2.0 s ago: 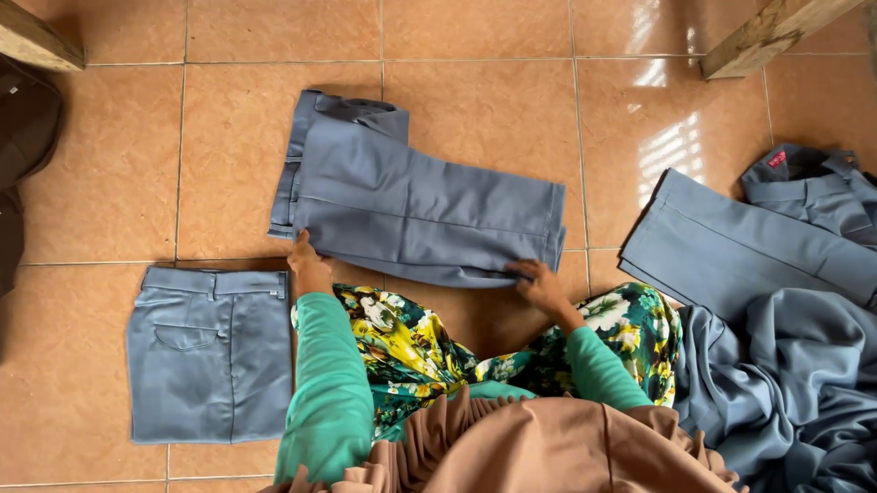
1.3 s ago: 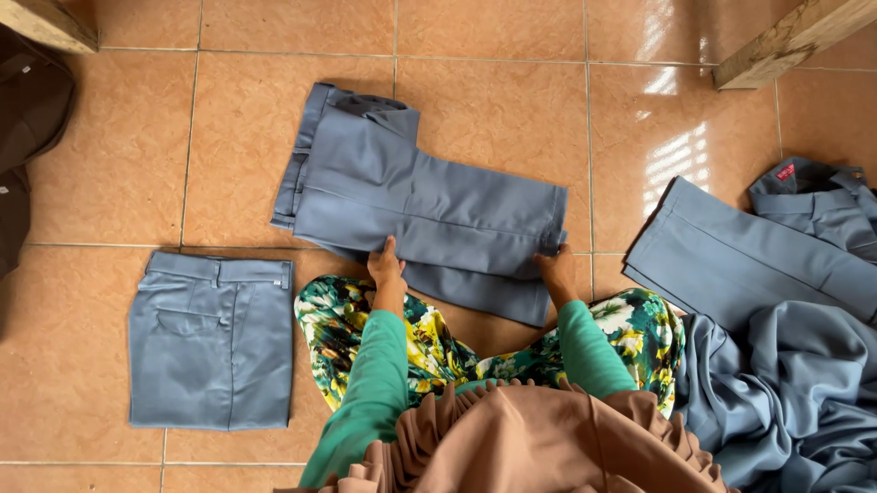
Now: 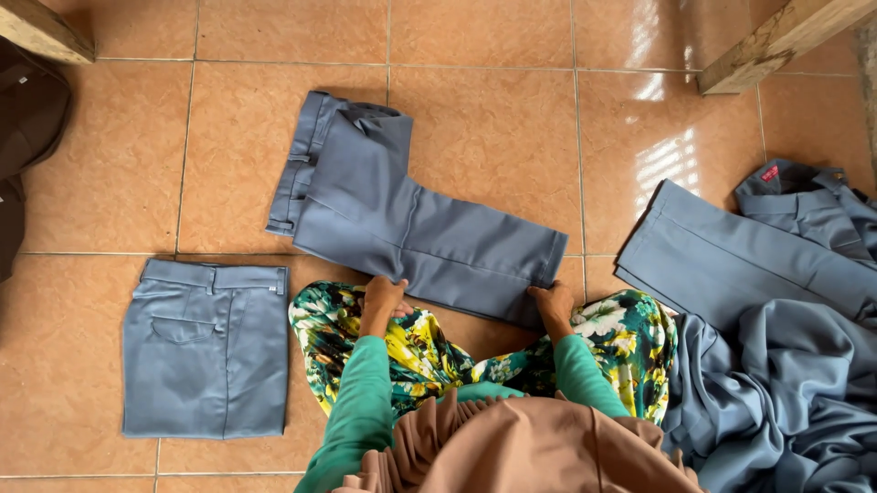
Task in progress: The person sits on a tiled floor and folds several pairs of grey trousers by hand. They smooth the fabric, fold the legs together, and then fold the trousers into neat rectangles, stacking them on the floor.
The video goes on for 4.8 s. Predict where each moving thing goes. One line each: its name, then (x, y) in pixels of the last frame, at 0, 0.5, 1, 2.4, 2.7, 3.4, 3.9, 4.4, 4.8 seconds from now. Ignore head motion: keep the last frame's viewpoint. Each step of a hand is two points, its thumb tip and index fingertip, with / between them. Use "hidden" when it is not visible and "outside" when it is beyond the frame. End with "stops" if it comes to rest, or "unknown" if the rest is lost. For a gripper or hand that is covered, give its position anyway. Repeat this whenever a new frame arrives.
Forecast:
grey trousers: (406, 226) (435, 214) (439, 214) (435, 200) (433, 202) (449, 224) (452, 224) (447, 213) (455, 212)
left hand: (406, 282)/(398, 296) (456, 271)/(462, 263) (461, 281)/(458, 276) (442, 198)/(444, 215) (448, 225)/(432, 218) (400, 190)/(404, 185) (381, 147)/(374, 152) (339, 194)/(309, 194) (323, 177)/(309, 193)
right hand: (529, 285)/(547, 285) (596, 256)/(609, 243) (608, 251)/(620, 244) (535, 222)/(544, 201) (571, 251)/(589, 243) (509, 211)/(511, 194) (451, 168)/(446, 159) (443, 197)/(440, 175) (442, 211)/(446, 191)

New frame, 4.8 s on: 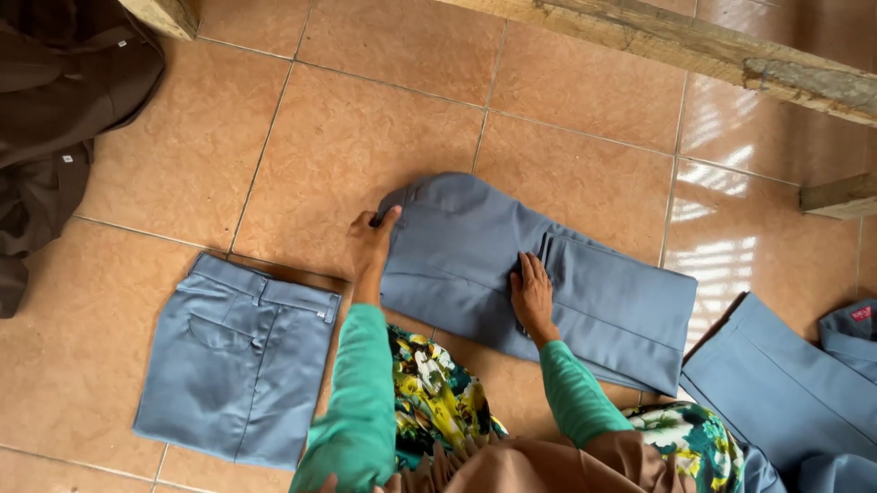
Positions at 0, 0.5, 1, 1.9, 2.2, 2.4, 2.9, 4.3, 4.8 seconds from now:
grey trousers: (528, 278) (522, 280) (513, 272) (514, 276) (519, 277) (515, 272) (511, 275) (516, 286) (537, 297)
left hand: (403, 212)/(382, 221) (384, 250)/(373, 250) (505, 299)/(501, 292) (515, 326)/(526, 311) (516, 328)/(525, 313) (518, 330)/(526, 314) (518, 336)/(524, 314) (457, 295)/(453, 288) (481, 299)/(466, 295)
right hand: (513, 273)/(521, 252) (564, 324)/(571, 298) (608, 339)/(605, 325) (635, 366)/(625, 369) (651, 361)/(647, 371) (672, 340)/(680, 342) (670, 335)/(674, 340) (543, 357)/(529, 316) (582, 368)/(576, 321)

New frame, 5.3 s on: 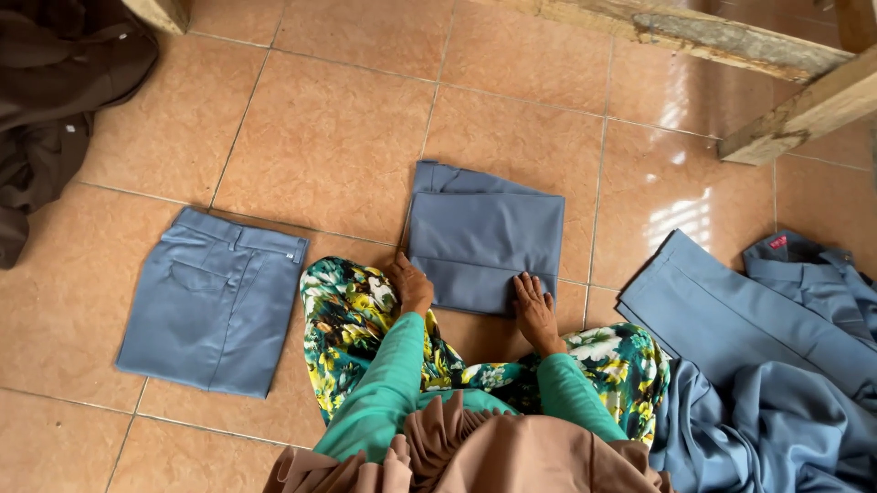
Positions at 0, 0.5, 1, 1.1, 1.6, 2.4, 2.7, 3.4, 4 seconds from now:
grey trousers: (485, 241) (490, 249) (457, 229) (474, 218) (488, 227) (495, 233) (504, 229) (502, 237) (489, 249)
left hand: (422, 273)/(396, 252) (457, 275)/(441, 276) (496, 228)/(477, 211) (518, 234)/(505, 211) (450, 247)/(442, 256) (500, 297)/(493, 259) (503, 274)/(497, 242) (483, 287)/(478, 290) (482, 300)/(459, 300)
right hand: (517, 306)/(515, 276) (504, 327)/(517, 279) (488, 285)/(502, 271) (501, 278)/(507, 273) (523, 293)/(524, 285) (558, 234)/(563, 237) (557, 234)/(576, 217) (533, 292)/(568, 269) (526, 272)/(530, 281)

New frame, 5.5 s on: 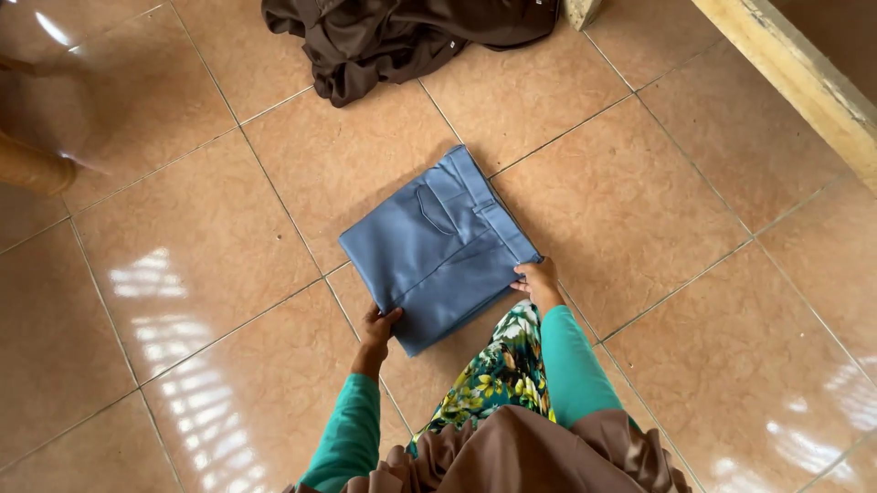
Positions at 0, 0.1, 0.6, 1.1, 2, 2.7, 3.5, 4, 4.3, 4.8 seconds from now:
left hand: (401, 308)/(387, 293) (402, 307)/(389, 292) (390, 303)/(362, 283) (481, 277)/(475, 248) (577, 290)/(578, 263) (663, 381)/(672, 355) outside outside outside outside
right hand: (512, 267)/(530, 258) (514, 267)/(532, 257) (535, 266)/(547, 246) (487, 271)/(499, 244) (588, 305)/(614, 287) (685, 409)/(718, 405) outside outside outside outside

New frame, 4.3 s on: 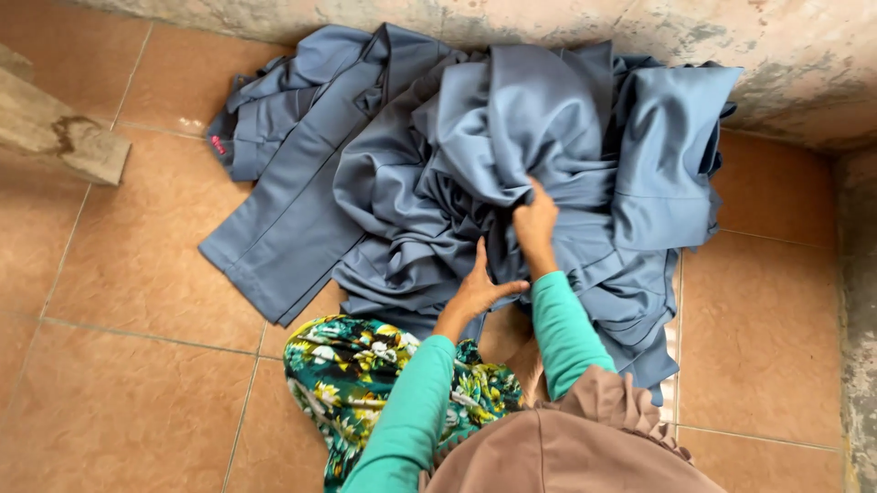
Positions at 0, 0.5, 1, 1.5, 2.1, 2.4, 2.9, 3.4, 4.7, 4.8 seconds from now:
grey trousers: (534, 137) (502, 171) (486, 173) (389, 177) (367, 195) (359, 198) (300, 222) (347, 233) (255, 329) (249, 339)
left hand: (525, 283)/(479, 239) (470, 260)/(459, 274) (410, 227)/(409, 240) (282, 233)/(297, 234) (315, 292)/(316, 264) (329, 305)/(322, 276) (304, 294)/(264, 275) (196, 348)/(213, 353) outside outside
right hand: (526, 197)/(523, 174) (574, 167)/(603, 144) (514, 192)/(517, 181) (323, 170)/(337, 151) (425, 306)/(421, 305) (398, 290)/(410, 306) (221, 250)/(247, 265) (284, 339)/(257, 308) (276, 370)/(281, 362) (272, 389)/(276, 381)

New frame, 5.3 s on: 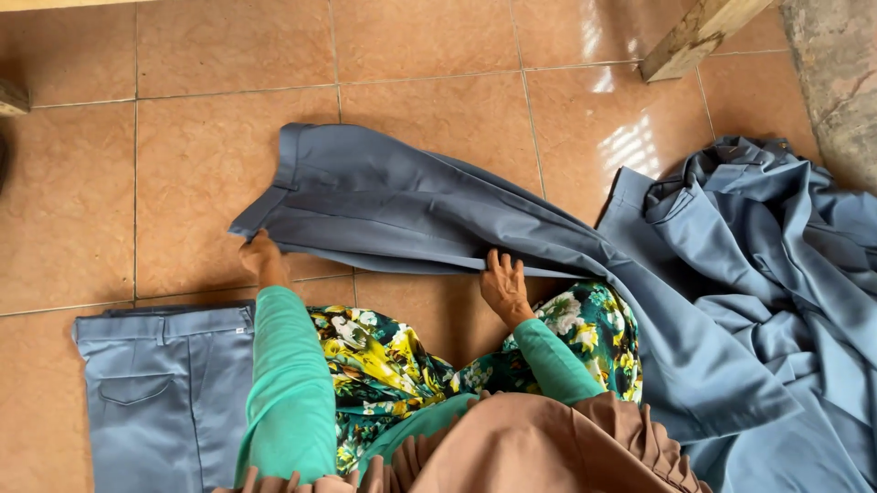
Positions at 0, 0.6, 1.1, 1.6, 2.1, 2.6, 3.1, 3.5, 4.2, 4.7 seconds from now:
grey trousers: (521, 230) (515, 236) (400, 224) (366, 221) (356, 208) (351, 210) (340, 209) (338, 192) (369, 222) (370, 215)
left hand: (265, 228)/(268, 236) (437, 230)/(432, 259) (274, 236)/(291, 258) (350, 247)/(343, 276) (331, 222)/(330, 234) (318, 236)/(322, 239) (317, 228)/(324, 233) (281, 195)/(292, 207) (354, 274)/(364, 281) (413, 277)/(417, 270)
right hand: (488, 278)/(491, 280) (469, 277)/(479, 282) (492, 283)/(495, 285) (469, 276)/(478, 279) (527, 269)/(526, 267) (493, 259)/(497, 256) (444, 269)/(453, 261) (540, 190)/(542, 192) (573, 262)/(565, 265) (572, 240)/(587, 229)

